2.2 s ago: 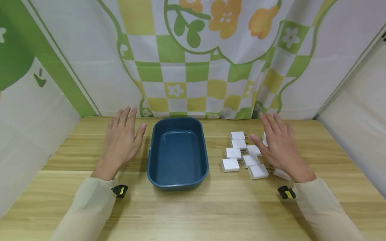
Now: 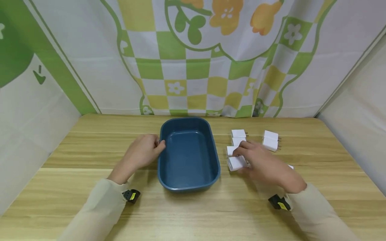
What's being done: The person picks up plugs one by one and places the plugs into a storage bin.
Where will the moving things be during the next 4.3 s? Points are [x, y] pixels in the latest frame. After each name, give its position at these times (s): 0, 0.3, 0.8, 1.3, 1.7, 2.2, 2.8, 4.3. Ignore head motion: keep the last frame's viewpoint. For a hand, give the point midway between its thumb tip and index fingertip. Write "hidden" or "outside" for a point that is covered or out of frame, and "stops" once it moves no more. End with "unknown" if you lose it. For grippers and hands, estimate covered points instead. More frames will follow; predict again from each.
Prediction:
white charger plug: [236, 163] [239, 158] [224, 159] [198, 168] [191, 175] [186, 179] [183, 182] [184, 182]
right hand: [230, 163] [233, 159] [217, 162] [192, 169] [186, 175] [181, 180] [179, 183] [199, 162]

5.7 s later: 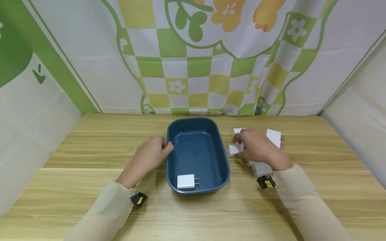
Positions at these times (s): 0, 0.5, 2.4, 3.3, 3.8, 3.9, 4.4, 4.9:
white charger plug: [236, 150] [236, 151] [232, 140] [203, 152] [190, 158] [189, 159] [187, 163] [188, 164]
right hand: [228, 149] [228, 151] [225, 143] [196, 153] [183, 159] [182, 159] [181, 163] [181, 165]

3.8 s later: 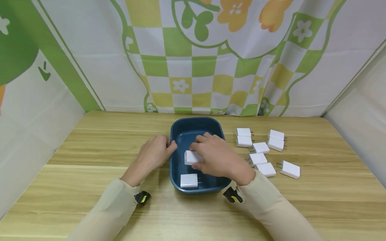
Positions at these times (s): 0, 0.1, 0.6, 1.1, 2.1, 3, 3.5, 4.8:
white charger plug: [194, 157] [193, 159] [191, 162] [191, 163] [189, 166] stops
right hand: [186, 158] [186, 159] [184, 163] [184, 164] [183, 165] [182, 173] [182, 171] [230, 132]

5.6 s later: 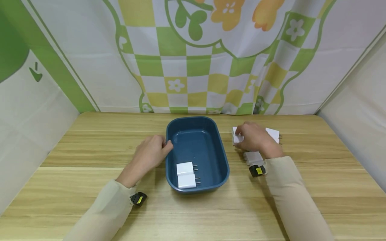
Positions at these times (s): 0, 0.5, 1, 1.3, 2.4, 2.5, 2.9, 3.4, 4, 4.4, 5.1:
white charger plug: [238, 139] [238, 140] [238, 141] [239, 142] [238, 139] [237, 138] [236, 133] [233, 128] [224, 129] [210, 136] [199, 144]
right hand: [229, 139] [230, 140] [231, 141] [232, 141] [231, 139] [230, 137] [228, 134] [225, 129] [215, 131] [202, 136] [191, 144]

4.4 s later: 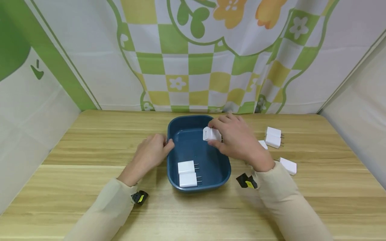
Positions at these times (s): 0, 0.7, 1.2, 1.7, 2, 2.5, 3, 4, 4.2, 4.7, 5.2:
white charger plug: [212, 135] [201, 143] [197, 148] [196, 152] [197, 152] [197, 151] [188, 152] [185, 155] stops
right hand: [204, 135] [192, 143] [190, 149] [189, 152] [190, 151] [193, 150] [185, 150] [185, 153] [188, 151] [196, 145] [220, 127]

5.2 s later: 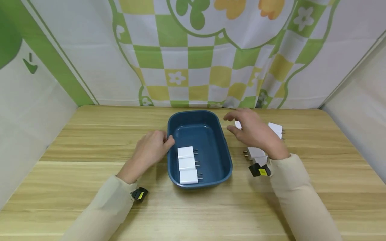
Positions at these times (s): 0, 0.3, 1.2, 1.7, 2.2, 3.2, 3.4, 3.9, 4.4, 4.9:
white charger plug: [239, 125] [239, 125] [240, 125] [236, 131] [233, 137] [237, 131] [237, 126] [228, 123] [210, 122] [193, 128]
right hand: [220, 124] [230, 122] [233, 128] [231, 132] [227, 137] [230, 131] [230, 127] [223, 124] [205, 123] [188, 126]

